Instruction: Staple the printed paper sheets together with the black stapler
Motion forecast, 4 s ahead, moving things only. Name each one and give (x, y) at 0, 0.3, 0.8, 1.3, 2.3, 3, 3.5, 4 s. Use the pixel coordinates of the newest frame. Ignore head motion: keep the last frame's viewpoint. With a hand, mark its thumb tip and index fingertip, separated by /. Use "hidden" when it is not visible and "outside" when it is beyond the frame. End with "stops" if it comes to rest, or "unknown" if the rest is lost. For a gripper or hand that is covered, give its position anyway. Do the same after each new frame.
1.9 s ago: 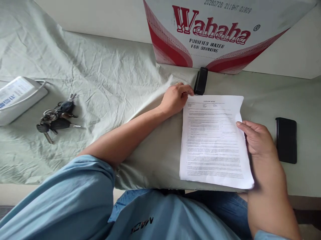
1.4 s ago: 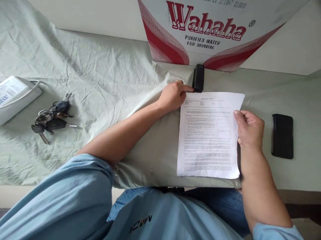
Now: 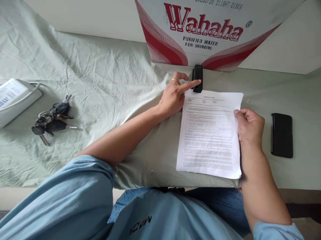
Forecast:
stack of printed white paper sheets: (210, 134) (210, 133) (214, 140) (219, 128) (221, 130) (225, 128) (221, 130) (219, 125)
left hand: (186, 92)/(195, 81) (183, 94)/(194, 87) (181, 89)/(187, 78) (209, 95)/(189, 103) (204, 89)/(192, 104) (204, 93)/(183, 106) (204, 92)/(190, 106) (204, 96)/(193, 104)
right hand: (232, 110)/(234, 115) (231, 108)/(234, 114) (236, 116)/(238, 116) (245, 110)/(250, 115) (255, 113)/(252, 117) (261, 111)/(264, 117) (254, 112)/(256, 118) (255, 113)/(258, 113)

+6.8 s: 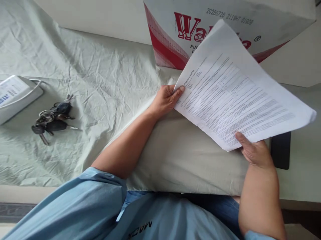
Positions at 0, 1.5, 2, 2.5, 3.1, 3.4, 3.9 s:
stack of printed white paper sheets: (236, 90) (214, 137) (212, 138) (219, 148) (223, 152) (223, 150) hidden
left hand: (191, 85)/(182, 101) (199, 100)/(188, 107) (201, 100)/(188, 106) (187, 105)/(207, 96) (187, 105)/(204, 100) (188, 104)/(197, 107) (181, 102)/(198, 95)

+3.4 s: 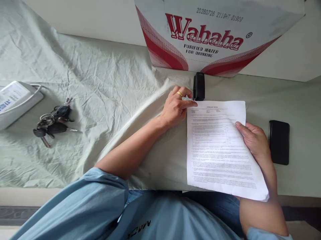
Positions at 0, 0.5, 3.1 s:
stack of printed white paper sheets: (221, 148) hidden (213, 138)
left hand: (185, 103)/(194, 106) (179, 102)/(195, 94) (195, 89)/(186, 106)

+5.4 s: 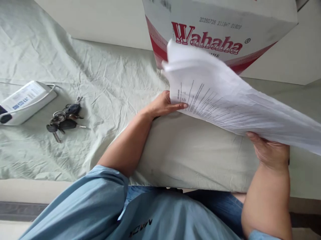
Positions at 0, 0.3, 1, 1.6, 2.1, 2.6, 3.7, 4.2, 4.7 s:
stack of printed white paper sheets: (226, 97) (235, 91) (218, 138) (217, 137) (215, 141) (213, 141) (209, 147) stops
left hand: (189, 107)/(184, 102) (188, 91)/(177, 103) (201, 112)/(192, 111) (204, 115)/(182, 115) (203, 109)/(182, 110) (201, 107)/(196, 100) (196, 113)/(194, 115) stops
right hand: (239, 130)/(247, 123) (232, 136)/(232, 130) (230, 131)/(231, 132) (238, 123)/(235, 124) (236, 123)/(240, 122) (238, 121)/(239, 125) (233, 120)/(237, 121) stops

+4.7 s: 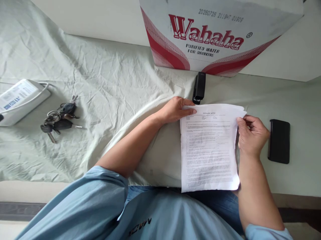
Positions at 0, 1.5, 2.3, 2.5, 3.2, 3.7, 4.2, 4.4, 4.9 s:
stack of printed white paper sheets: (209, 147) (221, 103) (238, 121) (237, 95) (213, 144) (212, 140) (213, 138) (213, 137) (221, 147)
black stapler: (200, 87) (200, 87) (200, 87) (200, 87) (200, 87) (200, 87) (201, 86) (200, 85) (203, 76)
left hand: (196, 112)/(195, 114) (183, 78)/(173, 95) (188, 107)/(185, 106) (189, 90)/(181, 102) (188, 111)/(185, 114) (185, 98)/(188, 100) (189, 93)/(197, 89) (189, 97)/(197, 92) (191, 88)/(193, 84)
right hand: (236, 118)/(238, 119) (254, 138)/(246, 129) unknown

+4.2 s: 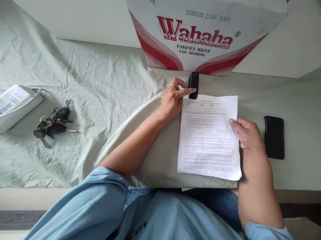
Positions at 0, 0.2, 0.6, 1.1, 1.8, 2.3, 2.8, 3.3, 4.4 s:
stack of printed white paper sheets: (209, 137) (209, 135) (217, 145) (211, 124) (217, 122) (216, 123) (214, 126) (214, 126) (214, 98)
black stapler: (194, 85) (193, 85) (194, 76) stops
left hand: (183, 92)/(191, 89) (184, 96)/(191, 92) (185, 87)/(187, 84) (202, 102)/(180, 106) (196, 83)/(183, 103) (199, 92)/(181, 105) (199, 92)/(181, 105) (199, 93)/(180, 105) (178, 72)/(183, 90)
right hand: (226, 118)/(229, 124) (226, 118)/(228, 123) (235, 126)/(233, 126) (233, 116)/(234, 116) (248, 113)/(249, 114) (242, 113)/(244, 112) unknown

